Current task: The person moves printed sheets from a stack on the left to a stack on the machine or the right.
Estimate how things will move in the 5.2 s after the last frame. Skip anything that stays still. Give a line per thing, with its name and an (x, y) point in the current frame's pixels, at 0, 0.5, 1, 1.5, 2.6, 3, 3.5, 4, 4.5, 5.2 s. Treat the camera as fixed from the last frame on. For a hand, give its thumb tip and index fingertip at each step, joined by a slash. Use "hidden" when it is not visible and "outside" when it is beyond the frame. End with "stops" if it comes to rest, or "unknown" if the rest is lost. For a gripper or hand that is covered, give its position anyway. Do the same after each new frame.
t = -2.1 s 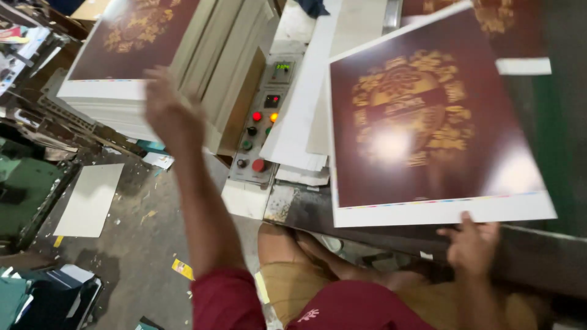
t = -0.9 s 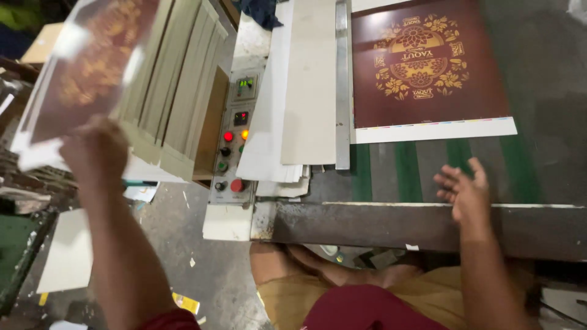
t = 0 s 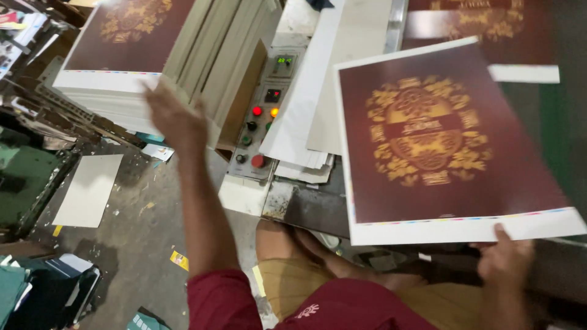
maroon and gold printed sheet: (427, 130) (486, 136) (483, 89) (509, 59) hidden hidden hidden hidden hidden hidden
maroon and gold printed sheet: (131, 20) (140, 14) (145, 9) (274, 67) (485, 144) (486, 111) (466, 23) (466, 23) (466, 23) hidden
maroon and gold printed sheet: hidden hidden hidden (158, 27) (158, 27) (152, 22) (265, 82) (347, 121) (482, 134) (479, 106)
maroon and gold printed sheet: hidden hidden hidden hidden hidden hidden (125, 30) (125, 30) (125, 30) (187, 43)
left hand: (204, 99)/(163, 83) (155, 83)/(146, 81) (120, 75)/(118, 81) (359, 144)/(357, 148) (151, 89)/(137, 96) (131, 65)/(133, 74) (343, 166)/(343, 168) (313, 157)/(314, 145) (155, 84)/(135, 94) (193, 84)/(193, 111)
right hand: (494, 225)/(510, 213) (536, 239)/(556, 229) (515, 178)/(530, 170) (383, 199)/(385, 179) (540, 247)/(560, 235) (520, 191)/(531, 183) (439, 190)/(445, 175) (413, 211)/(415, 205) (530, 250)/(547, 234) (521, 193)/(528, 187)

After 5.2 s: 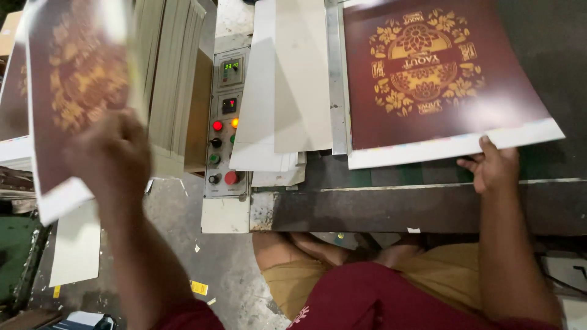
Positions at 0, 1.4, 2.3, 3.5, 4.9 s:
maroon and gold printed sheet: (426, 64) (400, 5) hidden hidden hidden
maroon and gold printed sheet: (84, 84) (433, 100) (427, 57) (377, 15) hidden
maroon and gold printed sheet: (15, 92) (15, 92) (157, 105) (430, 105) (410, 35)
maroon and gold printed sheet: hidden hidden (66, 58) (66, 58) (240, 120)
left hand: (121, 119)/(130, 147) (105, 133)/(81, 151) (236, 161)/(237, 167) (100, 119)/(83, 137) (393, 168)/(378, 172)
right hand: (484, 139)/(489, 131) (503, 191)/(515, 175) (472, 138)/(473, 130) (501, 193)/(515, 174) (358, 200)/(359, 178)

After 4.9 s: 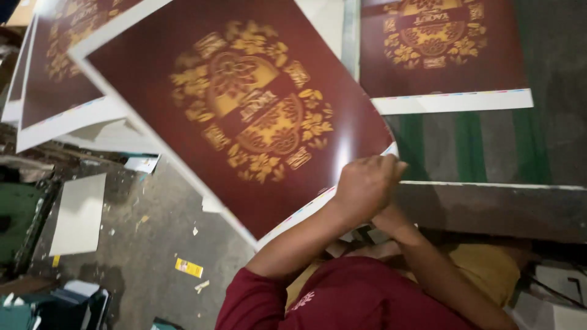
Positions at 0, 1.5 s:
maroon and gold printed sheet: (252, 105) (442, 77)
maroon and gold printed sheet: (62, 46) (111, 41)
left hand: (402, 168)/(387, 170) (169, 110)/(166, 116)
right hand: (363, 197)/(365, 176) (485, 166)/(497, 155)

